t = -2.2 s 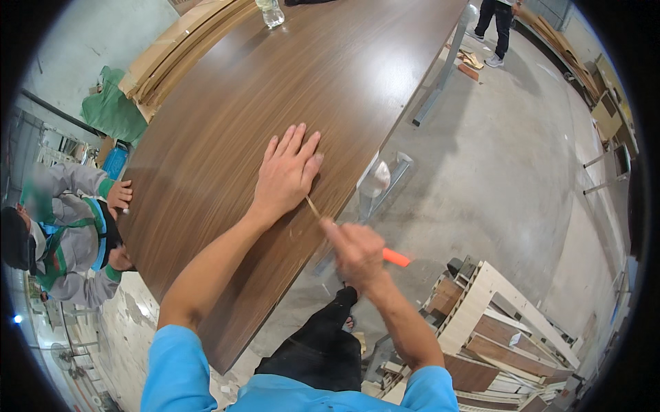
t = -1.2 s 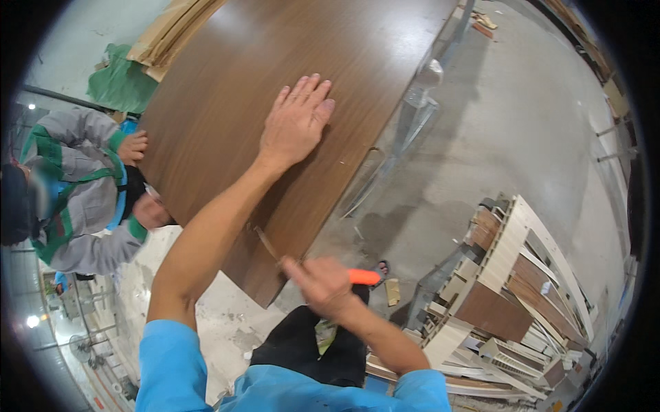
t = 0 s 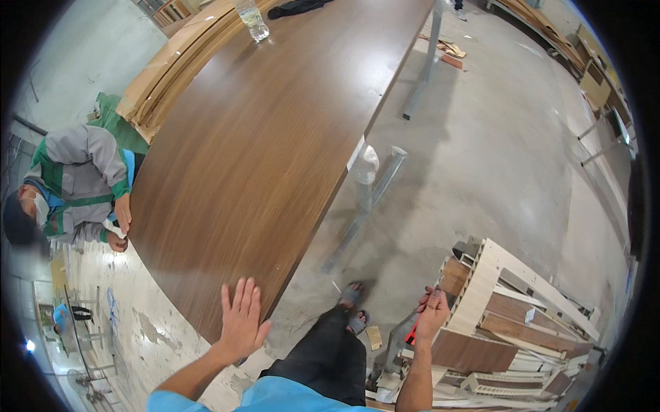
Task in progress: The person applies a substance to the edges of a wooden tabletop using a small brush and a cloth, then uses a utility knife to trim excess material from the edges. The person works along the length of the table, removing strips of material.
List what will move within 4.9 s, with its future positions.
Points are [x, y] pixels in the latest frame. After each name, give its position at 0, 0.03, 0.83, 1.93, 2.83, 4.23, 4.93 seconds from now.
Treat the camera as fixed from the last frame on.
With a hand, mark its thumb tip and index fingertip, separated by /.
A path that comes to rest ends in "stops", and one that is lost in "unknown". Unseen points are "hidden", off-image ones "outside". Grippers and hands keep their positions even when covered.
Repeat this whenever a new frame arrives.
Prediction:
orange utility knife: [416, 328] [417, 319] [431, 113] [440, 78] [442, 46] [408, 120] [563, 125]
left hand: [268, 322]/[256, 289] [275, 309]/[264, 274] [387, 37]/[379, 31] [373, 40]/[360, 35] [364, 52]/[353, 41] [378, 33]/[364, 30] [375, 124]/[363, 96]
right hand: [437, 291]/[425, 291] [439, 285]/[426, 285] [396, 108]/[387, 86] [412, 69]/[405, 54] [421, 43]/[414, 32] [389, 113]/[395, 105] [585, 112]/[582, 112]

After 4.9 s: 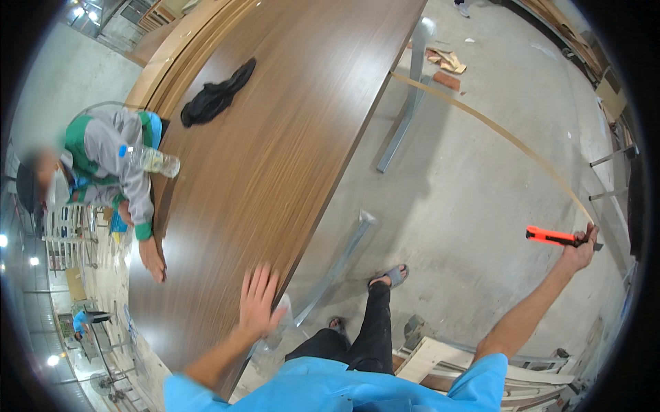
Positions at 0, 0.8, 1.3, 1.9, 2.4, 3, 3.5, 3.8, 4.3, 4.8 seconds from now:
orange utility knife: [560, 238] [532, 237] [446, 78] [453, 38] [436, 65] [422, 91] [452, 27] [455, 9] outside outside
long veneer trim strip: [502, 132] [422, 41] stops
left hand: [282, 302]/[271, 272] [402, 78]/[396, 57] [335, 87]/[325, 71] [332, 95]/[323, 78] [332, 91]/[323, 74] [330, 92]/[321, 76] [358, 61]/[341, 53] [375, 22]/[359, 18] outside outside
right hand: [596, 231]/[594, 226] [552, 194]/[545, 203] [418, 59]/[411, 49] [427, 26]/[418, 16] [407, 67]/[395, 53] [392, 97]/[380, 84] [427, 16]/[419, 7] outside outside outside

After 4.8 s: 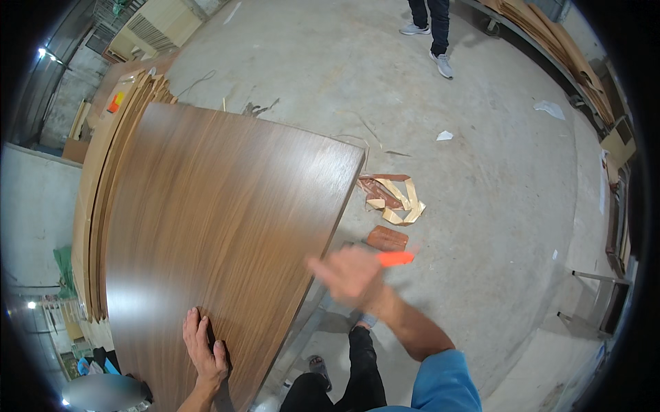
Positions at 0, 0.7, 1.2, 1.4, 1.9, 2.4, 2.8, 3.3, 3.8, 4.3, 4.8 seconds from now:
orange utility knife: [384, 260] [410, 216] [423, 200] [387, 273] [366, 317] [336, 368] outside outside outside outside outside
long veneer trim strip: outside outside outside outside outside outside outside outside [418, 395] [392, 398] outside
left hand: [217, 341]/[204, 318] [216, 342]/[205, 318] [217, 341]/[206, 316] [221, 341]/[207, 316] [218, 333]/[210, 308] [216, 375]/[210, 359] [217, 378]/[210, 362] [217, 374]/[210, 357] outside outside/[225, 403] outside
right hand: [334, 256]/[316, 247] [357, 198]/[341, 181] [371, 165]/[362, 149] [333, 258]/[321, 244] [321, 289]/[305, 279] [294, 339]/[281, 332] outside outside outside outside [303, 407]/[301, 404]

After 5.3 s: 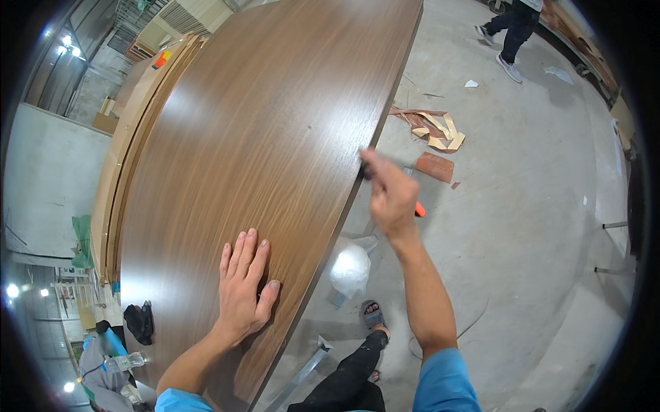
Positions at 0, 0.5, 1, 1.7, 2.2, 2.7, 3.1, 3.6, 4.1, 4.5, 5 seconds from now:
orange utility knife: [417, 208] [387, 229] [443, 123] [442, 31] [478, 238] [486, 222] [458, 303] [431, 374] [459, 328] [326, 380] outside
left hand: [272, 284]/[262, 242] [272, 288]/[262, 247] [300, 269]/[280, 224] [360, 182]/[350, 142] [412, 10]/[397, 3] [385, 106]/[362, 83] [310, 313]/[278, 285] [268, 398]/[246, 382] [256, 404]/[238, 403] outside outside
right hand: [369, 177]/[361, 154] [335, 265]/[311, 256] [396, 88]/[391, 77] [441, 30]/[438, 30] [476, 196]/[469, 203] [490, 177]/[486, 184] [459, 254]/[453, 258] [422, 339]/[412, 342] [441, 290]/[431, 295] [275, 367]/[275, 357] outside

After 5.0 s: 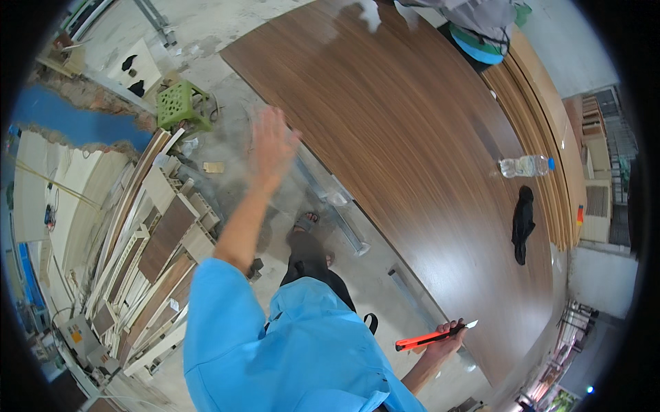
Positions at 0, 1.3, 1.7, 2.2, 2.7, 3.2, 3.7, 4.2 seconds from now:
orange utility knife: [433, 336] [378, 258] [351, 253] [353, 263] [376, 232] [333, 99] [333, 16] [314, 17]
left hand: [302, 141]/[290, 115] [225, 71]/[233, 71] [220, 69]/[227, 69] [223, 70]/[225, 73] [231, 61]/[240, 68] [234, 61]/[241, 66] [237, 72]/[247, 76] [234, 73]/[243, 77]
right hand: [467, 327]/[461, 321] [413, 239]/[402, 233] [395, 233]/[386, 229] [390, 248]/[384, 245] [408, 207]/[393, 204] [329, 96]/[327, 94] [308, 24]/[301, 21] [285, 39]/[281, 40]

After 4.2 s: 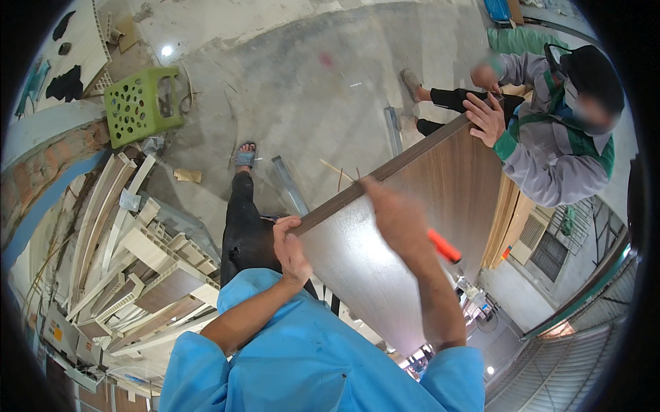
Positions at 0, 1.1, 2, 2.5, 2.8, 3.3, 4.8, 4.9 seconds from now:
orange utility knife: [435, 239] [437, 236] [409, 258] [388, 275] [425, 232] [485, 180] [356, 326] [344, 332]
left hand: [291, 235]/[296, 223] [285, 236]/[291, 223] [258, 216]/[285, 222] [257, 213]/[270, 210] [315, 223]/[311, 200] [355, 194]/[347, 177] [359, 223]/[382, 199] [353, 242]/[378, 226]
right hand: [377, 201]/[366, 182] [391, 196]/[381, 169] [349, 220]/[339, 189] [328, 248]/[317, 220] [378, 191]/[373, 171] [455, 139]/[456, 126] [364, 318]/[365, 311] [352, 327]/[352, 319]

